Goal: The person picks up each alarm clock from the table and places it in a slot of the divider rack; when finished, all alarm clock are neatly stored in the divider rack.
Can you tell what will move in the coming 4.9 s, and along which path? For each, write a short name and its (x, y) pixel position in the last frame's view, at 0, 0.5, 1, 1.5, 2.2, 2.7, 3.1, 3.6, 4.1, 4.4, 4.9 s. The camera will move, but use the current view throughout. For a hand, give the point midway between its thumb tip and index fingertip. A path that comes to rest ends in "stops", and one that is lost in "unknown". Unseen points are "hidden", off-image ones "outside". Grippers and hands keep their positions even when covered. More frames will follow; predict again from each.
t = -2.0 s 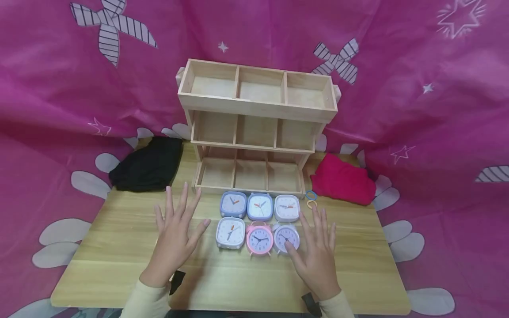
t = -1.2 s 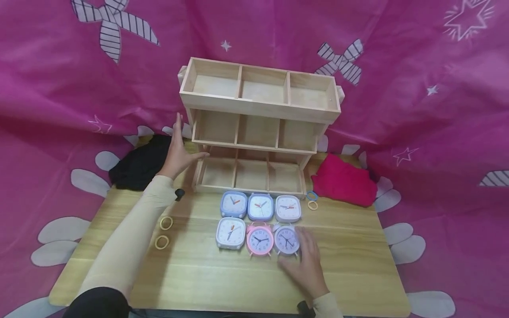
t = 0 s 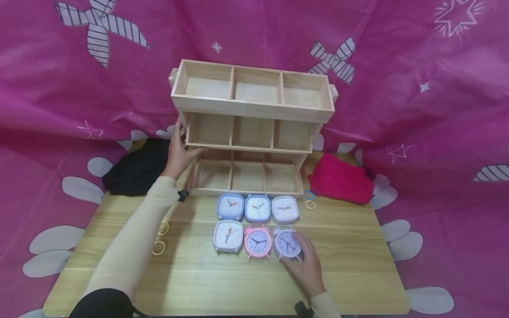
round lavender alarm clock: (288, 244) (300, 225) (288, 182) (279, 178) stops
right hand: (281, 247) (295, 229) (284, 185) (274, 180) (272, 179) (274, 181) (273, 204) (259, 248) (252, 245) (251, 245) (248, 247)

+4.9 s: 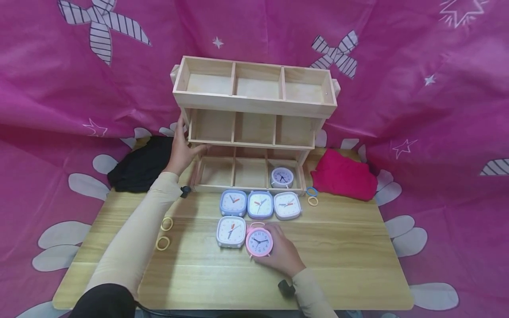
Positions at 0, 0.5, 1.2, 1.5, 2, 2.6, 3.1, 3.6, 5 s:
round pink alarm clock: (259, 242) (261, 253) (265, 195) (260, 174) (251, 175) stops
right hand: (251, 243) (252, 258) (257, 197) (251, 178) (243, 177) (242, 179) (241, 180) (249, 175) (230, 235)

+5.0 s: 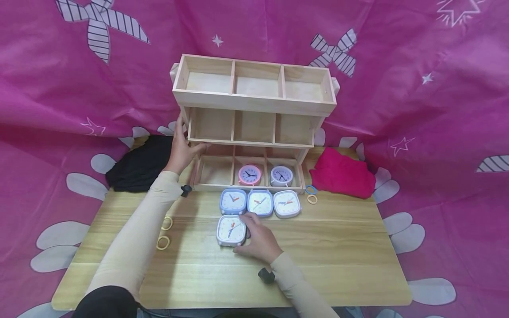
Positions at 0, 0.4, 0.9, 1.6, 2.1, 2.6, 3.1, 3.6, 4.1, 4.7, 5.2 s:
square white alarm clock: (231, 230) (230, 230) (226, 235) (225, 233) (215, 181) (209, 170) (210, 171) stops
right hand: (230, 234) (227, 232) (223, 237) (221, 234) (213, 182) (206, 171) (207, 173) (206, 177) (211, 172) (262, 197) (286, 202)

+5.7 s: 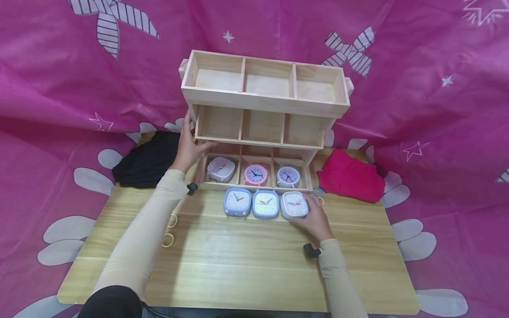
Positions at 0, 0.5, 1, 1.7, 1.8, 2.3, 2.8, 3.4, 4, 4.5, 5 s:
square pale lavender alarm clock: (294, 205) (294, 207) (296, 214) (306, 156) (304, 150) (301, 129) stops
right hand: (290, 208) (287, 209) (288, 215) (302, 157) (300, 149) (295, 131) (296, 123) (295, 127) (297, 133) (274, 200) (268, 208)

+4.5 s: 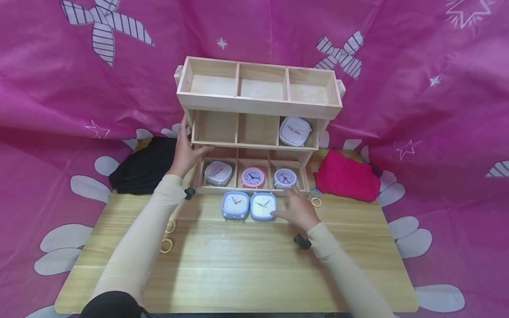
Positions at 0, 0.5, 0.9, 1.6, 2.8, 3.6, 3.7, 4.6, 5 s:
square blue alarm clock: (263, 206) (264, 206) (263, 206) (263, 211) (267, 169) (256, 130) stops
right hand: (271, 201) (265, 210) (260, 209) (259, 211) (262, 170) (250, 132) (250, 131) (251, 126) (250, 131)

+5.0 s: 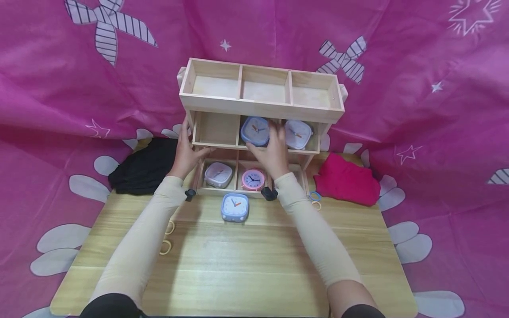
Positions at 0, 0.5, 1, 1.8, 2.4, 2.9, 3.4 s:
square blue alarm clock: (235, 207) (235, 207) (235, 207) (231, 210) (227, 217) (225, 159) (216, 131)
right hand: (252, 133) (240, 193) (238, 211) (225, 211) (221, 218) (220, 161) (211, 132)

